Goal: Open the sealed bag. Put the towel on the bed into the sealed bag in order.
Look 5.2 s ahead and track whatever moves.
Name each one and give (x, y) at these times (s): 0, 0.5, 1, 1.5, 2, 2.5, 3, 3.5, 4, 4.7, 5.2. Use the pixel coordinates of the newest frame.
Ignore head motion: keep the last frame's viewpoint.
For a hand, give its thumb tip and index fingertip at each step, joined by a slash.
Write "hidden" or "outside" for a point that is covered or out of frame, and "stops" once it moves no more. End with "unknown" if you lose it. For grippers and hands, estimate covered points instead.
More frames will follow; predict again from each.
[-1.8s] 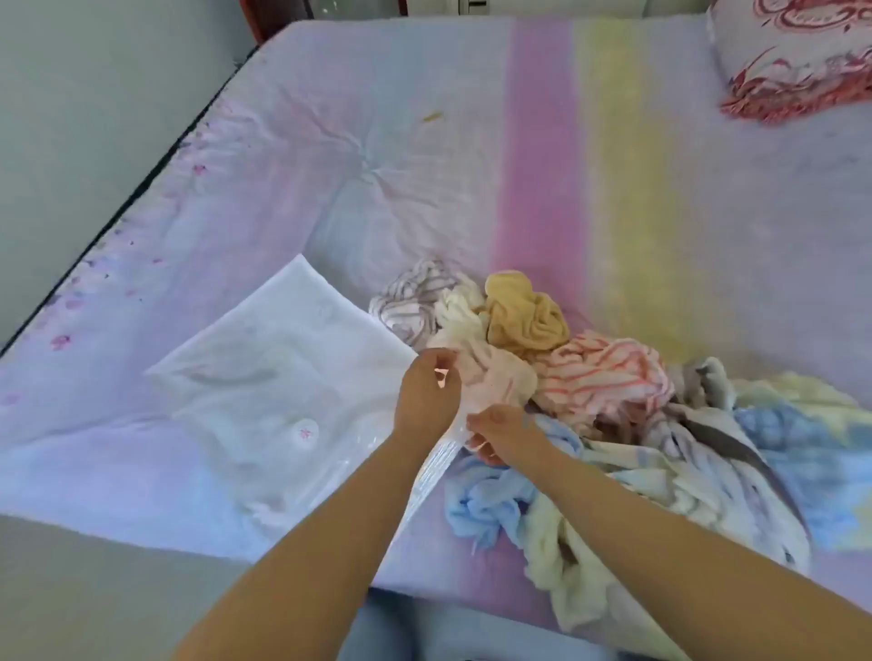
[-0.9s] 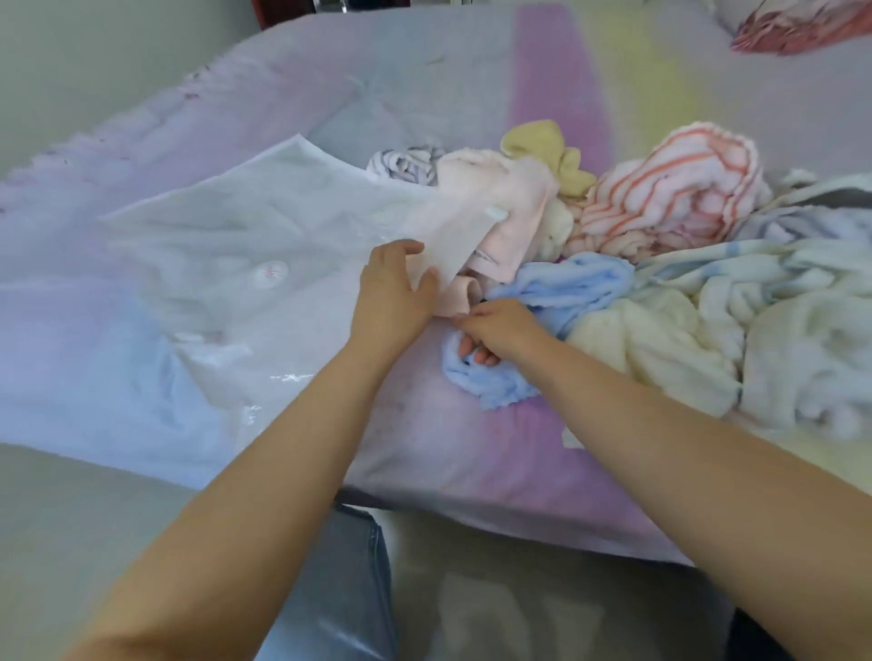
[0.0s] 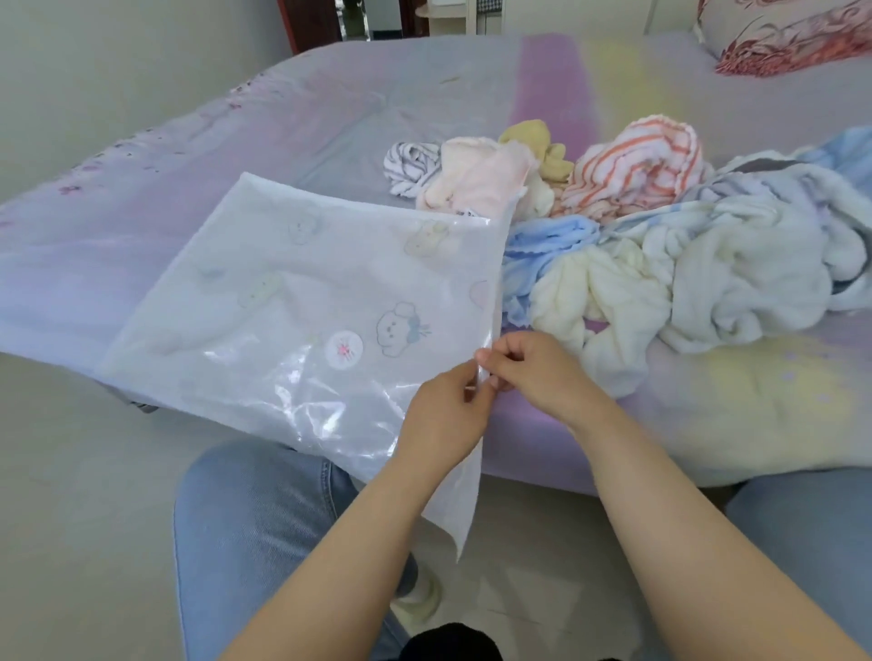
translucent zip storage bag: (327, 320) (388, 347) (384, 346) (552, 475) (549, 472) (549, 491) (576, 489) (562, 500) (554, 508) (546, 501) (526, 478)
cream towel: (599, 307) (599, 307) (599, 307) (599, 307) (599, 307) (599, 307) (591, 290) (617, 273) (531, 362) (486, 595) (472, 572)
small blue striped towel: (541, 252) (541, 252) (541, 252) (541, 252) (541, 252) (541, 252) (541, 252) (541, 252) (541, 252) (541, 252) (501, 272)
left hand: (493, 370)/(496, 390) (537, 385)/(545, 423) (335, 371)/(345, 370) (581, 485)/(606, 446) (500, 475)/(501, 449) (505, 465)/(484, 456) (529, 434)/(545, 434) (512, 459)/(516, 460) (494, 443)/(504, 443) (497, 445)/(505, 447) (464, 424)/(467, 421)
right hand: (475, 350)/(486, 375) (526, 367)/(545, 396) (619, 365)/(626, 372) (645, 336)/(608, 334) (592, 340)/(560, 334) (609, 350)/(603, 352) (608, 261)/(612, 241) (629, 248)/(623, 240) (556, 352)/(526, 336) (545, 381)/(534, 334) (492, 287)/(513, 235)

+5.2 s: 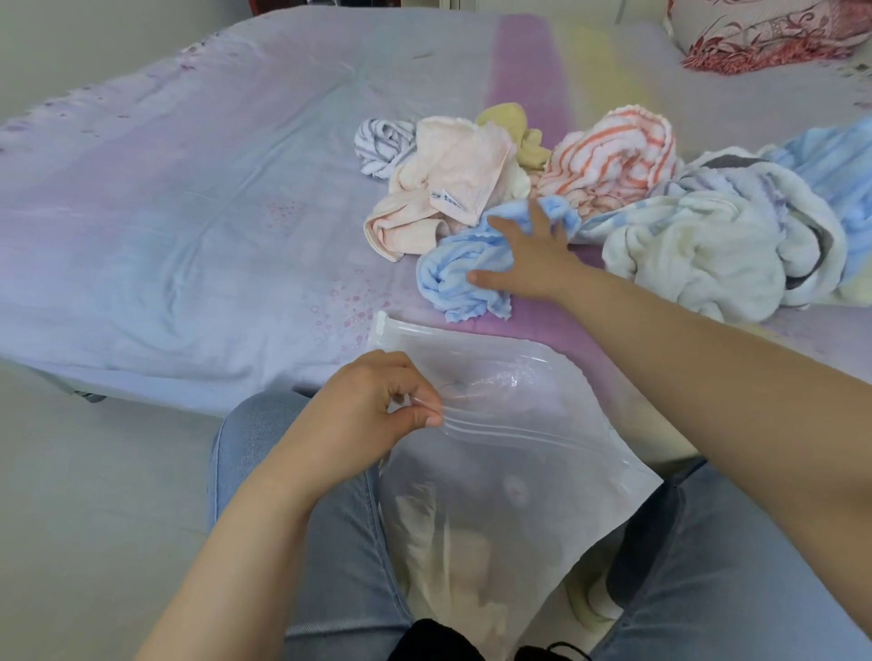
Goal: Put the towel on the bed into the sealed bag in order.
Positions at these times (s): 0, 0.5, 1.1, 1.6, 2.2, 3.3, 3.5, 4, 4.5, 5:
translucent zip storage bag: (504, 470) (494, 474) (497, 506) (501, 490) (555, 468) (598, 484) (593, 482) (566, 492) (560, 505) (562, 501)
cream towel: (450, 566) (441, 569) (444, 586) (447, 592) hidden hidden hidden hidden hidden hidden
small blue striped towel: (477, 259) (527, 238) (467, 395) (466, 466) (566, 574) (581, 565) (567, 562) (538, 572) (517, 561) hidden
off-white towel with blue trim: (695, 256) (695, 256) (695, 256) (695, 256) (695, 256) (635, 274) (639, 232) (523, 313) (549, 364) (551, 465)
left hand: (441, 416)/(445, 413) (439, 421)/(442, 419) (407, 419)/(405, 432) (441, 422)/(436, 417) (540, 440)/(521, 434) (517, 385)/(545, 312) (508, 382)/(511, 295) (482, 385)/(471, 301) (479, 387)/(465, 309) (474, 390)/(464, 315)
right hand: (469, 275)/(490, 222) (560, 232)/(561, 227) (496, 396)/(496, 374) (491, 358)/(485, 358) (623, 343)/(624, 339) (665, 290)/(696, 253) (684, 224)/(745, 182) (547, 343)/(545, 299) (584, 375)/(576, 328) (565, 402)/(540, 316)

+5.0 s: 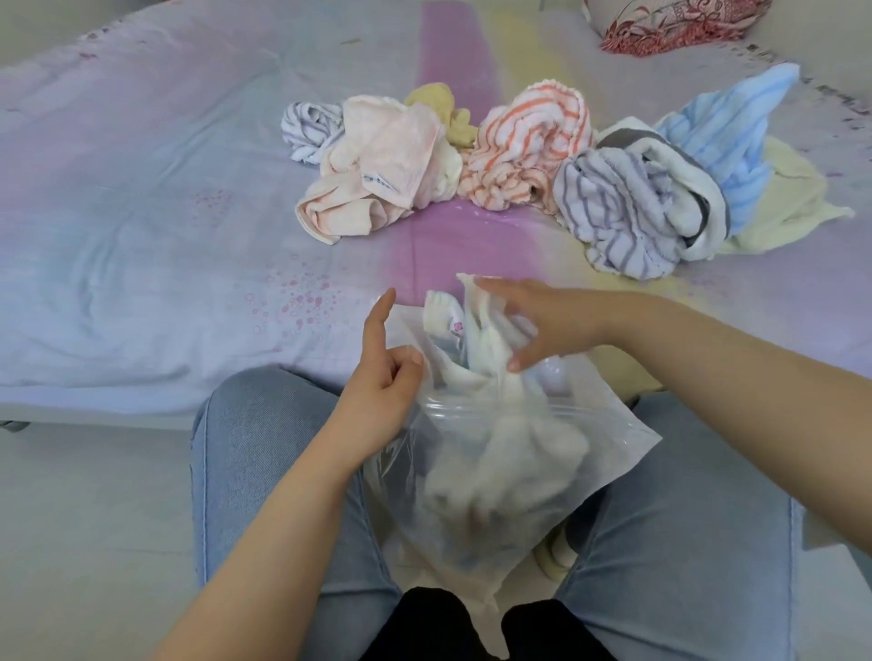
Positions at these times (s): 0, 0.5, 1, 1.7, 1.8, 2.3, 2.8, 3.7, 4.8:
translucent zip storage bag: (504, 450) (510, 435) (526, 430) (515, 432) (519, 434) (514, 448) (513, 444) (504, 455) (500, 434)
off-white towel with blue trim: (497, 423) (477, 507) (488, 500) (484, 503) (485, 503) (480, 503) (477, 501) (469, 528) (455, 521)
white towel with broad gray-brown stripes: (684, 191) (684, 191) (643, 210) (662, 156) (652, 125) (530, 311) (528, 301) (487, 353) (478, 475)
lavender towel with thin gray stripes: (616, 211) (616, 211) (616, 211) (616, 211) (616, 211) (616, 211) (616, 211) (616, 211) (543, 248)
left hand: (414, 356)/(398, 284) (431, 343)/(420, 276) (447, 330)/(469, 301) (435, 333)/(456, 305) (441, 333)/(440, 287) (437, 336)/(438, 289) (431, 338)/(445, 302) (419, 342)/(420, 336) (411, 355)/(426, 334)
right hand: (504, 360)/(475, 283) (548, 264)/(533, 263) (601, 260)/(600, 258) (678, 162)/(682, 145) (649, 150)/(678, 105) (576, 224)/(589, 221) (580, 248)/(583, 231) (465, 390)/(471, 420) (562, 301)/(572, 274)

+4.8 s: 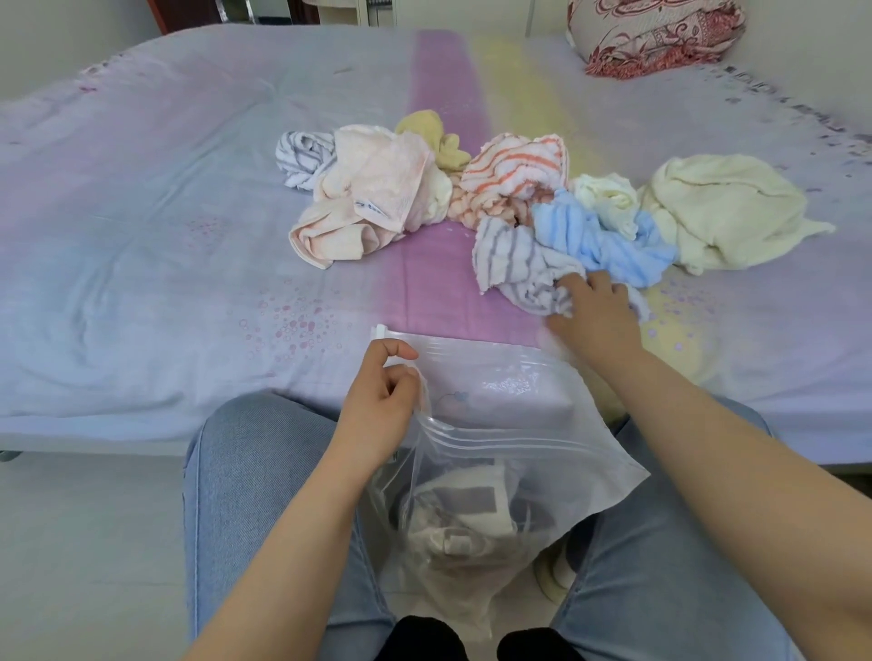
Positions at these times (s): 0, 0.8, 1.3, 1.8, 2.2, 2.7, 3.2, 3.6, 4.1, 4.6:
translucent zip storage bag: (493, 457) (498, 478) (492, 470) (499, 460) (499, 456) (494, 466) (480, 479) (451, 468) (452, 469) (427, 465)
white towel with broad gray-brown stripes: (470, 502) (448, 519) (431, 537) (433, 529) (432, 527) (428, 538) hidden hidden hidden hidden
lavender towel with thin gray stripes: (531, 270) (472, 390) (506, 484) (511, 496) (506, 487) (509, 508) (526, 536) (488, 545) (502, 561) (447, 546)
large blue striped towel: (602, 243) (602, 243) (602, 243) (578, 246) (539, 264) (476, 332) (439, 467) (412, 504) (422, 515) (377, 538)
left hand: (403, 378)/(418, 358) (420, 384)/(416, 369) (405, 378)/(406, 363) (415, 373)/(412, 362) (411, 372)/(410, 364) (403, 382)/(405, 368) (377, 390)/(389, 385) (351, 390)/(348, 371) (352, 424)/(331, 350) (321, 434)/(323, 356)
right hand: (553, 320)/(562, 293) (472, 375)/(458, 321) (525, 484)/(522, 472) (535, 262)/(570, 235) (535, 287)/(539, 271) (489, 343)/(496, 329) (430, 439)/(433, 431) (456, 357)/(476, 330) (499, 383)/(518, 395) (455, 378)/(447, 341)

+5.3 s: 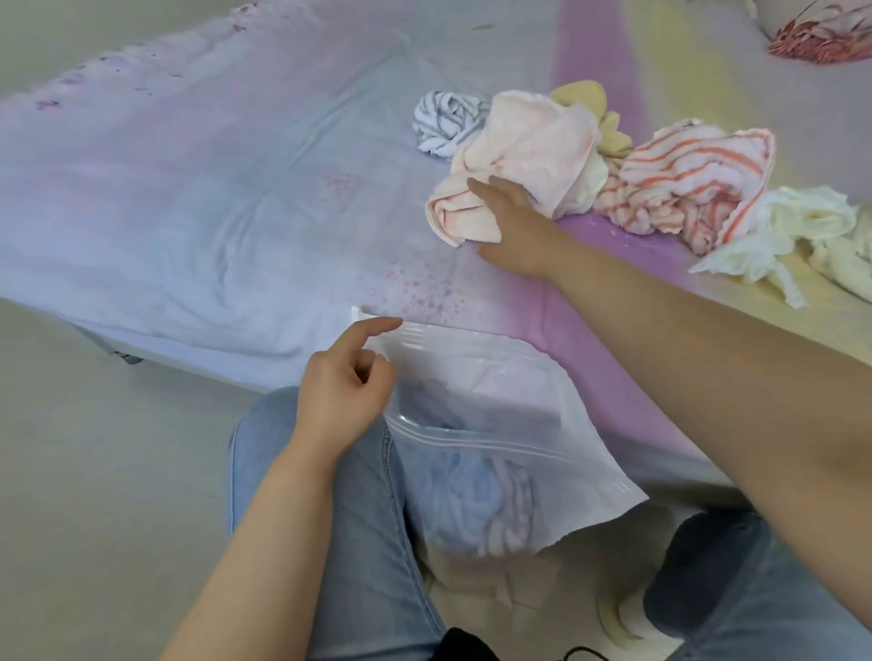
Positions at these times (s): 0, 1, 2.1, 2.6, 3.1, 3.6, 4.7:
translucent zip storage bag: (490, 443) (496, 450) (480, 462) (561, 497) (572, 495) (572, 495) (575, 519)
large blue striped towel: (452, 484) (435, 488) (440, 572) hidden hidden hidden hidden
pale pink towel: (515, 164) (467, 312) (476, 489) (549, 528) (558, 525) (558, 525) (634, 541)
small cream cloth: (589, 181) (589, 181) (589, 181) (589, 181) (589, 181) (573, 177) (555, 462)
left hand: (377, 362)/(402, 322) (378, 357)/(389, 336) (371, 377)/(369, 365) (468, 498)/(520, 459) (504, 292)/(499, 265) (516, 358)/(503, 359) (516, 350)/(503, 361)
right hand: (480, 248)/(477, 184) (468, 261)/(472, 228) (515, 389)/(502, 358) (574, 375)/(579, 352) (572, 344)/(580, 343) (540, 221)/(554, 217) (560, 456)/(544, 395)

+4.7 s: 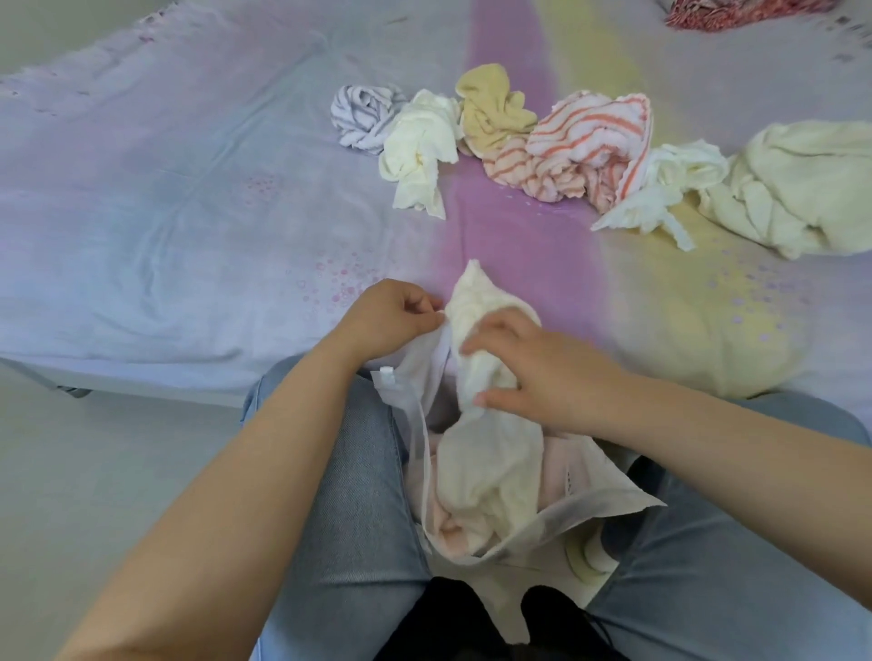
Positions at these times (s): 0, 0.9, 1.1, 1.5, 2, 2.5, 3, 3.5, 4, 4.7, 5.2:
translucent zip storage bag: (497, 457) (483, 407) (476, 407) (460, 400) (459, 412) (459, 420) (474, 454) (470, 443) (511, 424) (510, 421) (517, 436)
pale pink towel: (556, 470) (536, 454) (534, 444) (521, 434) (523, 443) (527, 451) (537, 475) (533, 493) (562, 474) (560, 472) (566, 486)
small cream cloth: (488, 416) (466, 457) (460, 450) (453, 442) (455, 445) (455, 446) (457, 504) (460, 498) (478, 485) (478, 483) (481, 492)
small ivory cloth: (416, 161) (416, 161) (416, 161) (419, 158) (455, 243) (469, 247) (447, 434) (469, 422) (490, 418) stops
white towel with orange stripes: (593, 139) (593, 139) (593, 139) (593, 139) (593, 139) (593, 139) (593, 139) (593, 139) (590, 130) (540, 204) (528, 219)
left hand: (439, 318)/(429, 330) (434, 300)/(425, 305) (427, 304)/(416, 306) (424, 301)/(418, 300) (428, 297)/(420, 305) (423, 299)/(418, 305) (426, 311)/(415, 318) (372, 376)/(355, 321) (390, 350)/(379, 284) (392, 343)/(395, 282) (395, 348)/(395, 288)
right hand: (478, 404)/(461, 352) (535, 330)/(541, 328) (459, 248)/(481, 259) (428, 207)/(433, 199) (467, 245)/(474, 239) (462, 254)/(473, 265) (440, 437)/(432, 369) (516, 312)/(514, 316) (558, 173)/(563, 163) (502, 260)/(504, 261) (506, 269)/(509, 253)

